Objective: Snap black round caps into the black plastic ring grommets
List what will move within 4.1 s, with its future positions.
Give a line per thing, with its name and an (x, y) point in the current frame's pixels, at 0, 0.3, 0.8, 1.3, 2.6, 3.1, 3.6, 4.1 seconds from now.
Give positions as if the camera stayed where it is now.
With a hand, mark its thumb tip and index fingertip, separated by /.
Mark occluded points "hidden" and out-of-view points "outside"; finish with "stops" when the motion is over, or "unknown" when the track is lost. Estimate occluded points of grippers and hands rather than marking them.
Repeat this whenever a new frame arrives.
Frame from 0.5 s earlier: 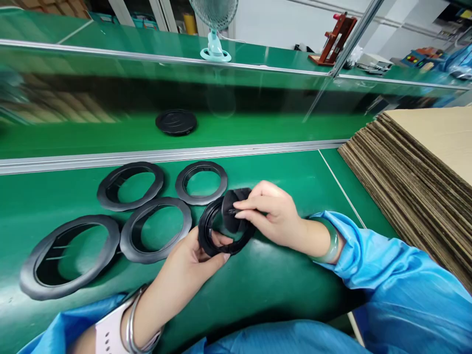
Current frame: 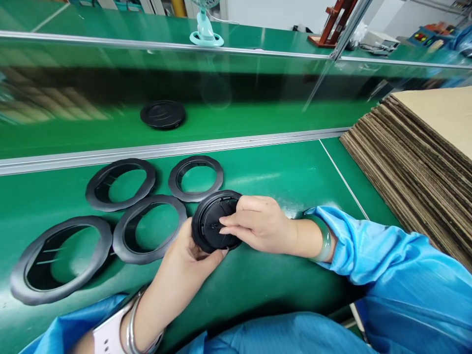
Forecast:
left hand: (229, 247)/(211, 217) (229, 248)/(212, 217) (228, 250)/(213, 219) (230, 247)/(214, 225) (230, 246)/(209, 222) (219, 237)/(207, 218) (217, 232)/(206, 220) (218, 233)/(207, 223)
right hand: (224, 230)/(224, 224) (230, 226)/(224, 228) (233, 232)/(224, 236) (223, 224)/(226, 225) (226, 217)/(216, 200) (223, 216)/(230, 207) (224, 225)/(220, 205) (236, 236)/(220, 204)

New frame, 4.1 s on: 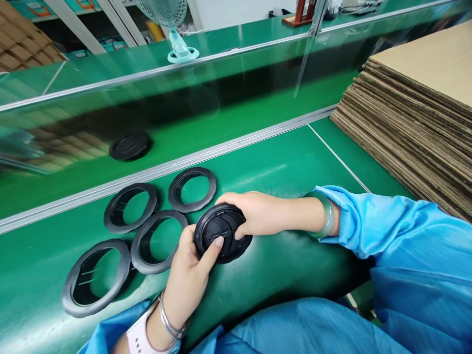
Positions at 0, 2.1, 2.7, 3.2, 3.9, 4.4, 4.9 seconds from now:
black plastic ring grommet: (223, 233) hidden (223, 222) stops
black round cap: (223, 235) (235, 181) (238, 169) (244, 173) (218, 222) (222, 222) (222, 224)
right hand: (239, 236)/(216, 210) (221, 190)/(222, 188) (244, 168)/(240, 165) (244, 174)/(238, 168) (221, 222)/(224, 220) (225, 220)/(234, 226) (226, 224)/(232, 226)

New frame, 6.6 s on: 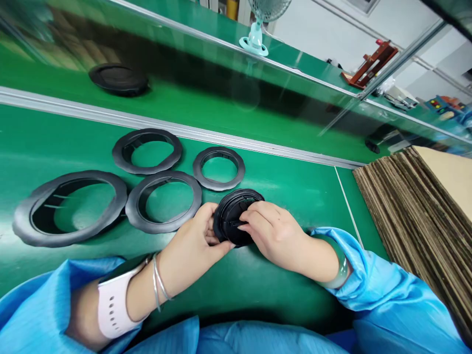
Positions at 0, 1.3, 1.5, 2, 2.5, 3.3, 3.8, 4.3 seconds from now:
black plastic ring grommet: (239, 217) (259, 229) (257, 232) (262, 230) (265, 231) (265, 238) (279, 112) (250, 94)
black round cap: (240, 219) (259, 231) (257, 234) (262, 232) (265, 233) (265, 240) (280, 109) (250, 93)
left hand: (236, 241)/(226, 217) (231, 228)/(222, 212) (232, 228)/(223, 212) (234, 227)/(223, 214) (234, 227)/(222, 216) (232, 228)/(223, 213) (233, 225)/(222, 198) (235, 244)/(239, 229)
right hand: (244, 224)/(241, 221) (244, 208)/(244, 205) (240, 212)/(246, 209) (238, 215)/(244, 206) (237, 217)/(242, 204) (232, 237)/(237, 207) (259, 139)/(263, 121) (227, 164)/(222, 141)

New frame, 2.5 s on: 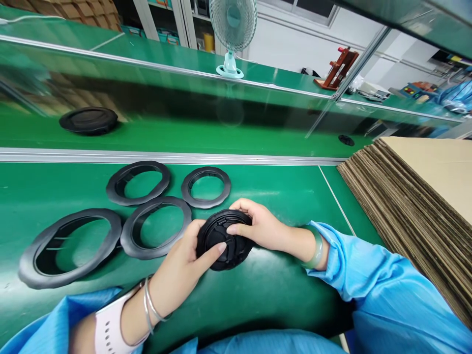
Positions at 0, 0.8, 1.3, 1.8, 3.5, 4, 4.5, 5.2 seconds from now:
black plastic ring grommet: (225, 239) (228, 245) (248, 131) (210, 127) stops
black round cap: (225, 241) (228, 247) (248, 128) (211, 125) stops
black plastic ring grommet: (206, 187) (206, 187) (206, 187) (201, 191) hidden hidden (245, 211) (245, 211)
black plastic ring grommet: (138, 183) (138, 183) (138, 183) (138, 183) hidden hidden (196, 218) (200, 210)
black plastic ring grommet: (156, 227) (156, 227) (156, 227) (156, 227) hidden hidden (198, 311) (195, 331)
black plastic ring grommet: (70, 247) (70, 247) (70, 247) (70, 247) hidden hidden (130, 300) (129, 298)
left hand: (224, 241)/(214, 232) (223, 242)/(215, 229) (218, 239)/(212, 214) (228, 258)/(232, 242) unknown
right hand: (225, 230)/(230, 218) (223, 251)/(226, 221) (241, 154)/(242, 138) (212, 183)/(206, 162) unknown

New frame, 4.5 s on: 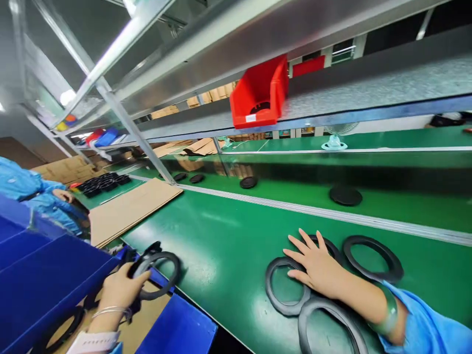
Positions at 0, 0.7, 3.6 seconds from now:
black plastic ring grommet: (332, 332) (344, 330) (344, 330)
black plastic ring grommet: (288, 285) (305, 274) (305, 274)
bunch of black ring grommets: (153, 272) (246, 234) (273, 236)
left hand: (150, 267)/(140, 265) (263, 243)/(249, 219) unknown
right hand: (288, 272)/(284, 252) (308, 314)/(287, 276) (264, 244)/(262, 225)

